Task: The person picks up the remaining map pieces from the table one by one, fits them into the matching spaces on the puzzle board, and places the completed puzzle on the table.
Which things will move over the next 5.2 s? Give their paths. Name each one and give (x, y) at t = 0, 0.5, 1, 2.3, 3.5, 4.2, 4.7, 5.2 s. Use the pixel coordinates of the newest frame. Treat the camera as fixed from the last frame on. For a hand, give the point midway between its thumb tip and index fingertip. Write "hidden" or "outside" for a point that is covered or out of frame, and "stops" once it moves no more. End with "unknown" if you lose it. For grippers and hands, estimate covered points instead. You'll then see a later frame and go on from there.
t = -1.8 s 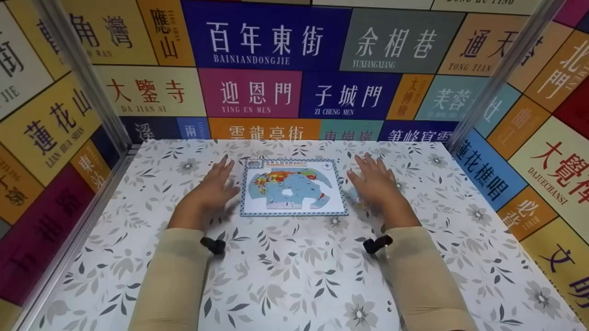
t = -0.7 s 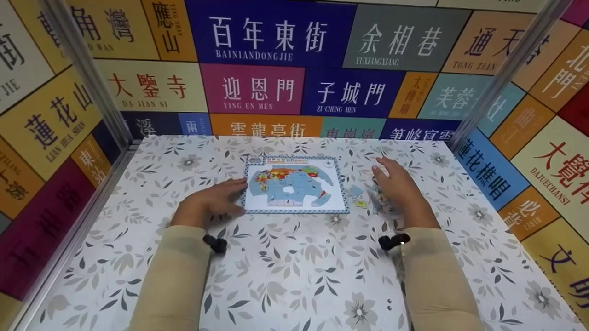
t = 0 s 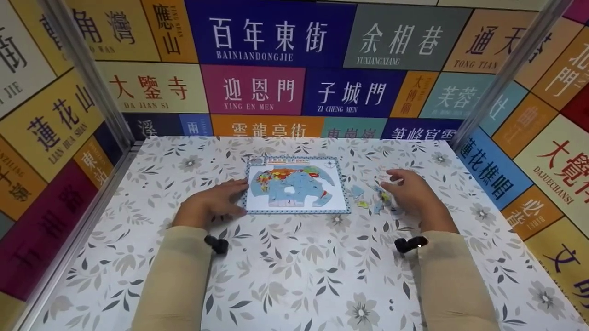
yellow-green and blue map puzzle piece: (385, 197) (384, 196) (384, 195) (352, 183) (331, 181) stops
right hand: (388, 173) (387, 190) (386, 191) (355, 179) (333, 176) (330, 179) stops

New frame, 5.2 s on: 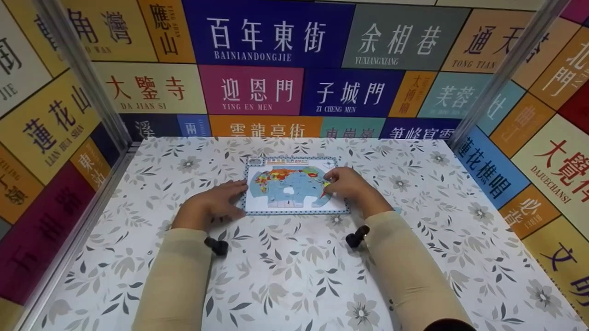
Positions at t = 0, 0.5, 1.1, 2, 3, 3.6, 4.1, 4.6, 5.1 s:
right hand: (329, 181) (329, 181) (330, 180) (360, 180) (392, 197) (401, 205) (398, 208) stops

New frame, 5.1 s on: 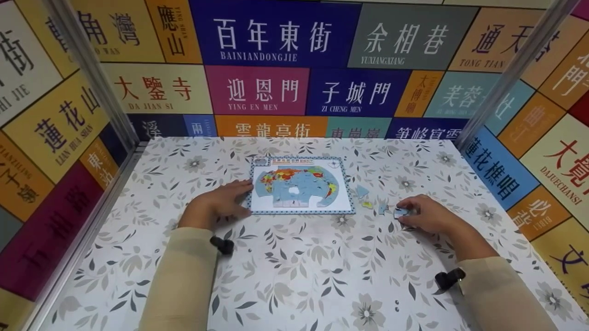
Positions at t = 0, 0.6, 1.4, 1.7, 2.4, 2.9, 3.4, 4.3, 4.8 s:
blue ocean puzzle piece with dark marking: (400, 212) (395, 207) (375, 191) (366, 189) (340, 188) (329, 188) (321, 191) (316, 198) (316, 199)
right hand: (403, 208) (397, 202) (379, 188) (369, 185) (342, 184) (330, 186) (323, 190) (318, 196) (318, 197)

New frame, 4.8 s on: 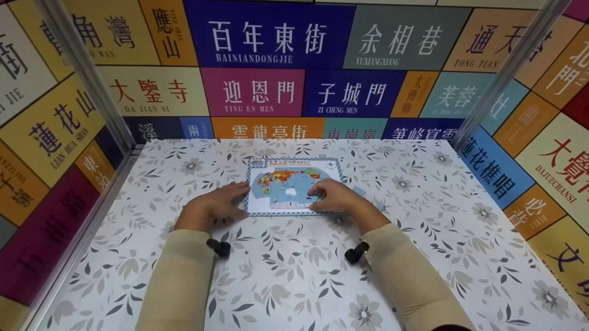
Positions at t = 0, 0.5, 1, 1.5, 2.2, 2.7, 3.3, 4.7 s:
right hand: (315, 198) (316, 198) (315, 198) (315, 199) (327, 189) (351, 183) (371, 188) (384, 201)

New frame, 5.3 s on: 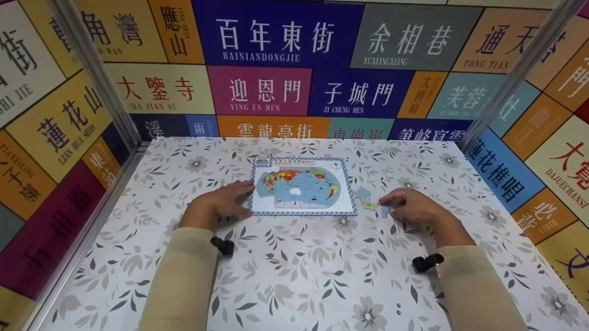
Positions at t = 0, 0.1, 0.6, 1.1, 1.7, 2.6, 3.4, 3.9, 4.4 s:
light blue map puzzle piece: (384, 211) (384, 211) (384, 209) (384, 207) (382, 199) (347, 182) (315, 175) (290, 170) (277, 170)
right hand: (391, 204) (391, 204) (391, 204) (391, 203) (388, 194) (350, 178) (317, 171) (295, 165) (286, 162)

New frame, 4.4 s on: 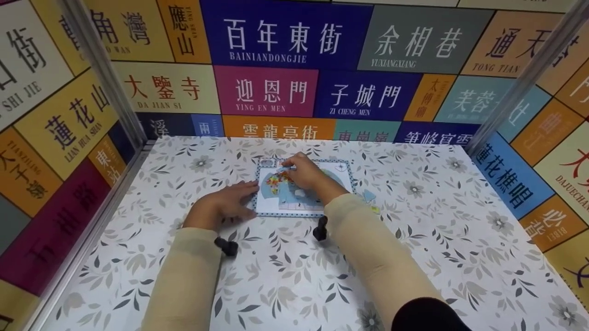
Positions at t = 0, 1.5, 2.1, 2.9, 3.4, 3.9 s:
right hand: (290, 163) (284, 166) (284, 165) (307, 160) (335, 167) (362, 170)

